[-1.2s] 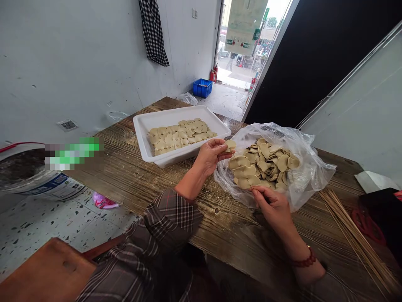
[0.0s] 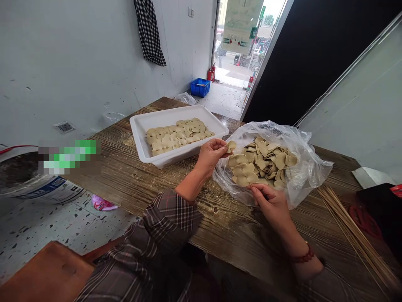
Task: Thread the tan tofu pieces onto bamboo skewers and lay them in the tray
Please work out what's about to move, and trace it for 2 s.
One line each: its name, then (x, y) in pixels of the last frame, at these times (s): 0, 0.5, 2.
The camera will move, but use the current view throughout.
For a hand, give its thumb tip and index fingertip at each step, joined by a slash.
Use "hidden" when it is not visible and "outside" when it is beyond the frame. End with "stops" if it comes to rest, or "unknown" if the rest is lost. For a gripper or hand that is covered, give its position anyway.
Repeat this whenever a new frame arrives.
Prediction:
left hand: (233, 146)/(227, 147) (230, 143)/(231, 145) (240, 152)/(240, 152)

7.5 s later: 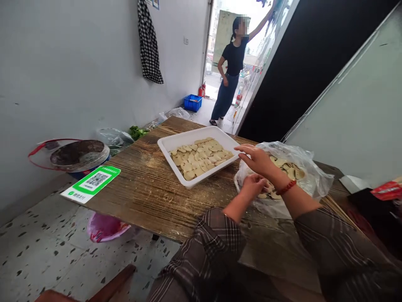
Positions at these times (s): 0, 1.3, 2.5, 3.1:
right hand: (240, 154)/(233, 150) (345, 220)/(338, 219) (310, 179)/(305, 179) (312, 176)/(306, 176)

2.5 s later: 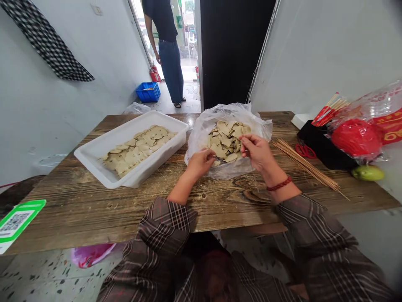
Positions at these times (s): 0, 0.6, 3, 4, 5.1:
thin bamboo skewer: (242, 141) (255, 137) (250, 133) stops
left hand: (214, 159)/(216, 157) (214, 157)/(214, 156) (218, 140)/(214, 126) (233, 137)/(231, 128) (233, 135)/(235, 123)
right hand: (241, 137)/(240, 138) (254, 132)/(250, 134) stops

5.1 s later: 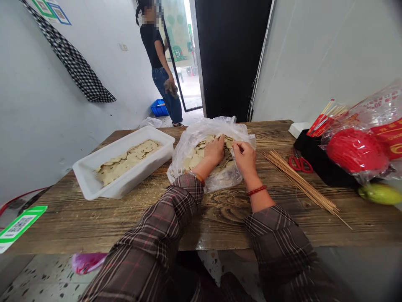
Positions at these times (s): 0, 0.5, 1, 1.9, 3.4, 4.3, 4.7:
thin bamboo skewer: (233, 144) (233, 144) (233, 145) (231, 148) (228, 149) (217, 157) (217, 155)
left hand: (220, 149)/(222, 136) (220, 149)/(221, 135) (214, 141)/(216, 134) (189, 161)/(190, 154) (166, 166)/(181, 147) (191, 166)/(192, 170) (186, 158)/(187, 150)
right hand: (235, 145)/(232, 147) (233, 145)/(231, 147) (234, 145)/(231, 147) (232, 147)/(230, 148) (229, 149)/(227, 152) (218, 158)/(218, 162) (218, 156)/(217, 160)

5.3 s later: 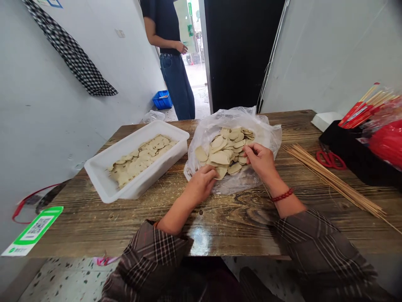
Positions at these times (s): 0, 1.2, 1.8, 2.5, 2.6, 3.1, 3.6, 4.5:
thin bamboo skewer: (244, 146) (231, 153) (215, 168) stops
left hand: (215, 180)/(219, 180) (208, 156)/(209, 156) (204, 156)/(203, 153) (203, 155)/(201, 154) (203, 155)/(201, 154) (204, 156)/(202, 155) (207, 158)/(206, 157) (204, 156)/(204, 156)
right hand: (244, 147)/(242, 150) (235, 153)/(233, 156) (221, 173)/(215, 173) stops

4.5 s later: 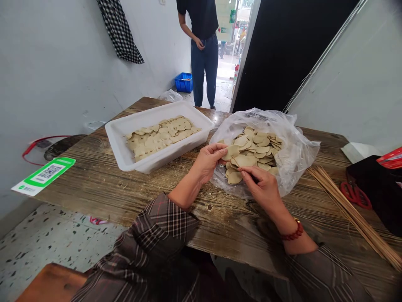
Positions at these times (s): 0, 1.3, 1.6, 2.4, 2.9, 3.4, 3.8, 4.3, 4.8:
thin bamboo skewer: (237, 167) (236, 167) (237, 167) (235, 168) (243, 166) (272, 155) (266, 155) (245, 167) (242, 170)
tan tofu slice: (231, 153) (234, 154) (236, 157) (230, 152) (238, 166) (272, 148) (264, 149) (242, 164) (239, 167)
tan tofu slice: hidden hidden hidden hidden hidden (242, 160) (240, 157) (221, 145) (220, 144)
left hand: (232, 150)/(229, 150) (232, 157)/(229, 155) (234, 159)/(232, 158) (233, 148)/(231, 157) (248, 163)/(238, 173) (238, 163)/(240, 157) (238, 159)/(238, 159) (223, 148)/(223, 142) (220, 146)/(219, 143)
right hand: (243, 173)/(236, 171) (242, 172)/(237, 173) (242, 172)/(237, 173) (240, 173)/(234, 171) (243, 171)/(239, 175) (274, 155)/(269, 156) (267, 156)/(263, 158) (247, 171)/(245, 176) (245, 174)/(242, 178)

